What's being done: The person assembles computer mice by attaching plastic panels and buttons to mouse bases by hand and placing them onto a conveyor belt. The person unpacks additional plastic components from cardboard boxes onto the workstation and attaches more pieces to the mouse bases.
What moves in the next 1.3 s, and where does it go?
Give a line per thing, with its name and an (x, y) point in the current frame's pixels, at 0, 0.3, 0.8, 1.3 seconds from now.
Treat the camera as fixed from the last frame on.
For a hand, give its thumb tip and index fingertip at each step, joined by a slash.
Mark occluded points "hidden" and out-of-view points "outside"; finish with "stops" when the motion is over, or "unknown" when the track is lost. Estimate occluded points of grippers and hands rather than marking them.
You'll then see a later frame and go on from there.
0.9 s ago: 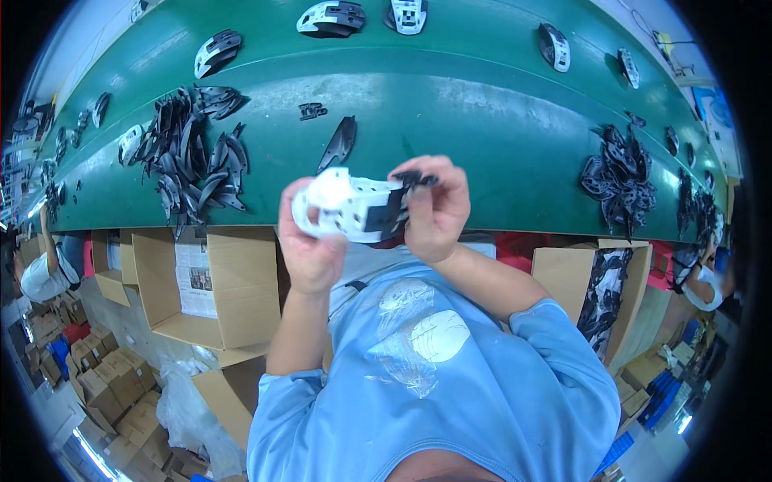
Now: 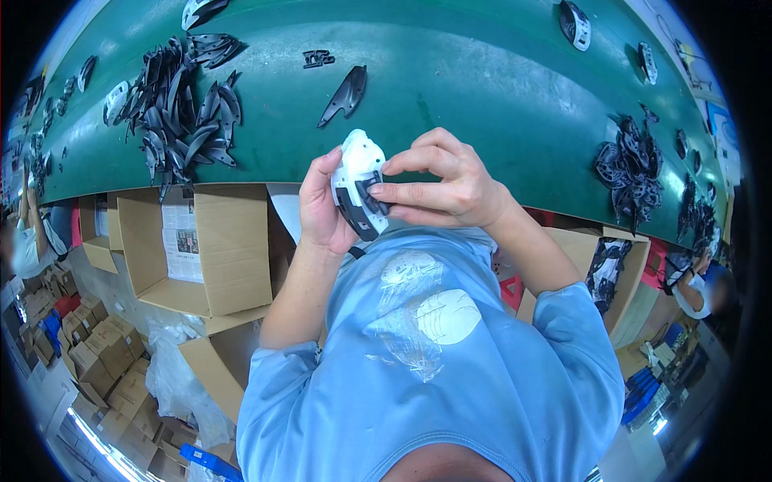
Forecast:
white mouse base with black panel: (361, 184) (363, 185) (312, 197) (284, 197)
small black button piece: (372, 193) (374, 193) (316, 204) hidden
left hand: (326, 147)/(354, 139) (331, 149)/(360, 144) (279, 167)/(312, 175) (247, 184)/(280, 173)
right hand: (396, 208)/(381, 192) (393, 214)/(381, 190) (360, 109)/(345, 94) (349, 79)/(335, 58)

